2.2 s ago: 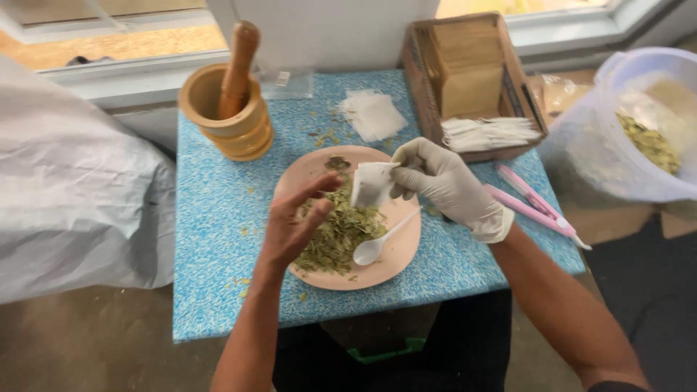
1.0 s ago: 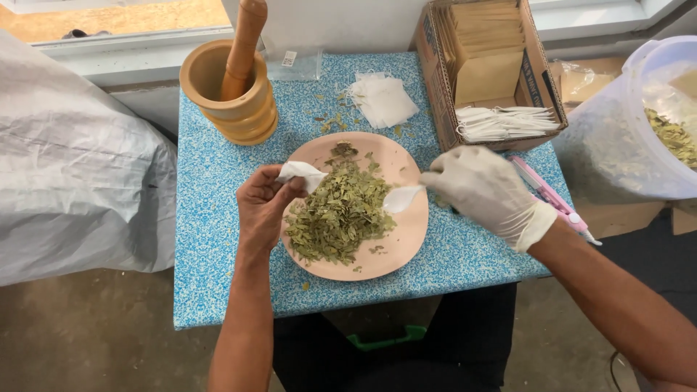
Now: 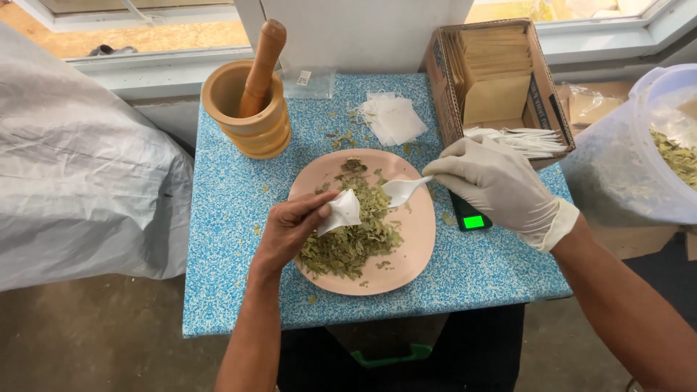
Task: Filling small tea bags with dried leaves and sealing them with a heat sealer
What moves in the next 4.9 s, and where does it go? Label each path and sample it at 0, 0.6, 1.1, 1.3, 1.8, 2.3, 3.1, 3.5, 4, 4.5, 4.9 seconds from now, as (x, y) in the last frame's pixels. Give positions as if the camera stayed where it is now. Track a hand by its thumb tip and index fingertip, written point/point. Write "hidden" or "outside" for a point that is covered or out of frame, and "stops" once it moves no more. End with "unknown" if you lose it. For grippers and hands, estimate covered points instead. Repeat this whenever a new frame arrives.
white tea bag with leaves: (342, 211) (350, 205) (336, 193) (341, 194) (380, 201) (485, 177) (459, 202) (450, 200) (458, 197) (471, 200) (471, 200)
white plastic spoon: (405, 188) (368, 184) (391, 201) (374, 245) (375, 253) stops
left hand: (329, 210)/(335, 192) (338, 217)/(338, 190) (325, 207)/(323, 182) (330, 203)/(326, 177) (369, 214)/(368, 193) (292, 186)/(292, 162) (301, 193)/(305, 178) (299, 193)/(303, 180) (298, 193)/(303, 182) (272, 196)/(294, 178) (268, 204)/(299, 189)
right hand: (437, 176)/(429, 175) (390, 162)/(391, 170) (423, 195)/(416, 199) (400, 239)/(395, 233) (390, 211)/(391, 194) (506, 184)/(510, 181) (452, 177)/(445, 174) (462, 205)/(446, 199) (489, 197)/(472, 201) (497, 173)/(480, 166) (497, 168)/(486, 160)

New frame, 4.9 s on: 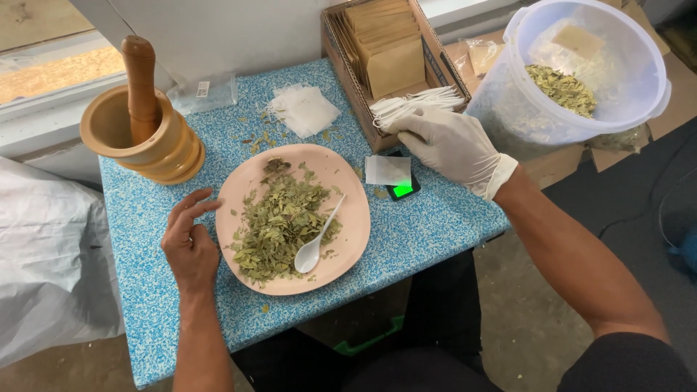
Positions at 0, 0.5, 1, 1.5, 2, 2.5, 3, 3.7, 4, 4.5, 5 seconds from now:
white tea bag with leaves: (388, 170) (388, 170) (379, 169) (370, 145) (290, 188) (292, 188) (261, 176) (283, 175) (285, 183) (283, 191) (281, 193)
pink heat sealer: (472, 168) (472, 168) (472, 168) (472, 168) (472, 168) (472, 168) (459, 160) (395, 170) (313, 170) (295, 178) (290, 176)
left hand: (190, 226)/(217, 202) (184, 215)/(197, 187) (185, 209)/(200, 193) (186, 203)/(199, 191) (279, 194)/(280, 182) (296, 203)/(281, 179) (253, 189)/(260, 177) (277, 189)/(283, 178) (280, 191)/(282, 178) (275, 195)/(278, 182) (273, 196)/(277, 187)
right hand: (401, 133)/(391, 128) (414, 165)/(407, 152) (380, 190)/(380, 163) (374, 147)/(386, 139) (308, 187)/(306, 175) (303, 179)/(300, 170) (459, 174)/(480, 132) (393, 188)/(383, 181) (322, 191)/(318, 153) (303, 191)/(296, 169) (298, 189)/(294, 170)

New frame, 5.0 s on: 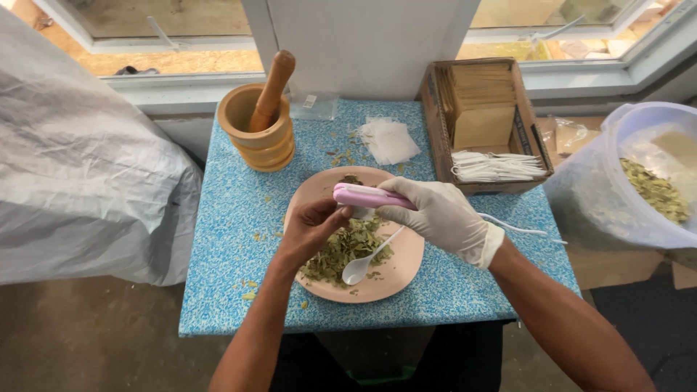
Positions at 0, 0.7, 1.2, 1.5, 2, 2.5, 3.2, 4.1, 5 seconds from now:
white tea bag with leaves: (360, 209) (346, 189) (344, 191) (340, 187) hidden hidden hidden hidden hidden
pink heat sealer: (375, 197) (366, 174) (363, 172) (360, 165) (361, 171) (362, 174) stops
left hand: (351, 210)/(355, 202) (337, 184)/(339, 178) (333, 184)/(335, 178) (325, 185)/(328, 175) (331, 191)/(335, 179) (332, 192)/(335, 178) stops
right hand: (377, 210)/(375, 193) (361, 191)/(362, 169) (364, 192)/(363, 172) (362, 184)/(361, 165) (364, 192)/(362, 173) (364, 196)/(359, 178) (365, 197)/(359, 180) stops

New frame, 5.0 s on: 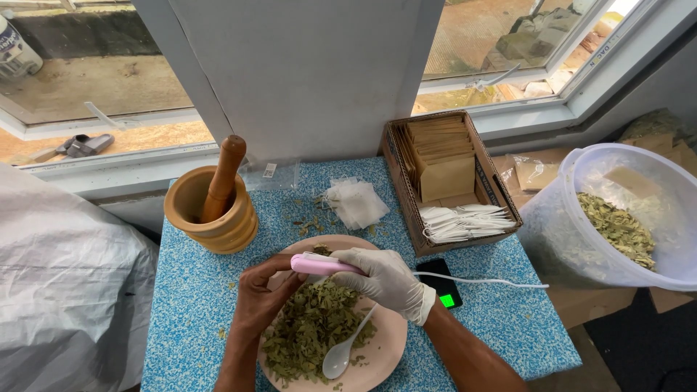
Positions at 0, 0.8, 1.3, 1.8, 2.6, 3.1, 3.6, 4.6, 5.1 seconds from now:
white tea bag with leaves: hidden (314, 278) (316, 278) (326, 288) (313, 269) (309, 265) (316, 266) (459, 174) hidden
pink heat sealer: (329, 266) (327, 262) (329, 263) (340, 276) (501, 280) (492, 280) (508, 294) stops
left hand: (305, 275)/(306, 260) (309, 271)/(308, 263) (308, 270)/(309, 263) (316, 277)/(319, 268) (305, 272)/(307, 269) (301, 270)/(302, 262) (305, 276)/(306, 262) (284, 260)/(294, 253) (270, 255)/(284, 251)
right hand: (336, 278)/(328, 260) (331, 274)/(333, 250) (330, 275)/(332, 247) (343, 289)/(343, 258) (493, 298)/(503, 267) (490, 297)/(502, 266) (461, 284)/(467, 261) (464, 165)/(457, 164) (459, 203)/(460, 201)

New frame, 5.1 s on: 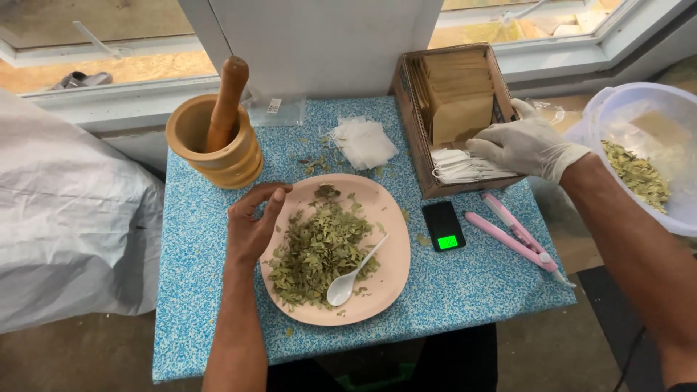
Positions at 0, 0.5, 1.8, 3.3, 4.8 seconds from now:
empty white tea bag with string: hidden hidden (363, 147) (327, 227) (310, 208)
left hand: (277, 188)/(291, 185) (270, 187)/(287, 189) (264, 183)/(277, 181) (334, 252)/(314, 205) (302, 211)/(290, 191)
right hand: (472, 146)/(473, 146) (474, 135)/(468, 134) (378, 162)/(382, 152) (328, 226)/(328, 196) (333, 204)/(332, 203)

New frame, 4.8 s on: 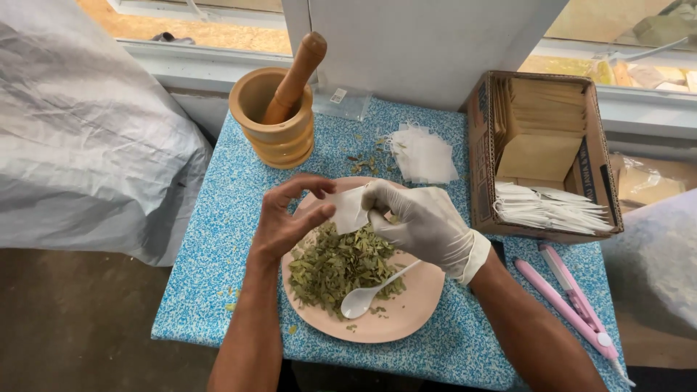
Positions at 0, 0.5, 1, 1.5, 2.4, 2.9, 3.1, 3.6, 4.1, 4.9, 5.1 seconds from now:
empty white tea bag with string: (350, 209) (357, 214) (359, 219) (362, 220) (359, 219) (342, 230) (343, 226) (349, 226) (337, 227) (341, 246) (337, 246)
left hand: (341, 210)/(334, 186) (301, 216)/(311, 175) (296, 219)/(305, 176) (296, 201)/(295, 178) (373, 262)/(352, 197) (362, 241)/(357, 198) (360, 237)/(354, 193) (380, 247)/(363, 184) (345, 243)/(340, 210) (352, 261)/(348, 209) (356, 261)/(350, 219)
right hand: (376, 211)/(375, 209) (376, 213)/(377, 209) (378, 218)/(376, 214) (379, 220)/(379, 215) (376, 218)/(373, 218) (375, 224)/(361, 221) (361, 235)/(355, 221) (368, 229)/(358, 222) (340, 248)/(344, 233) (340, 268)/(328, 250) (345, 272)/(333, 247)

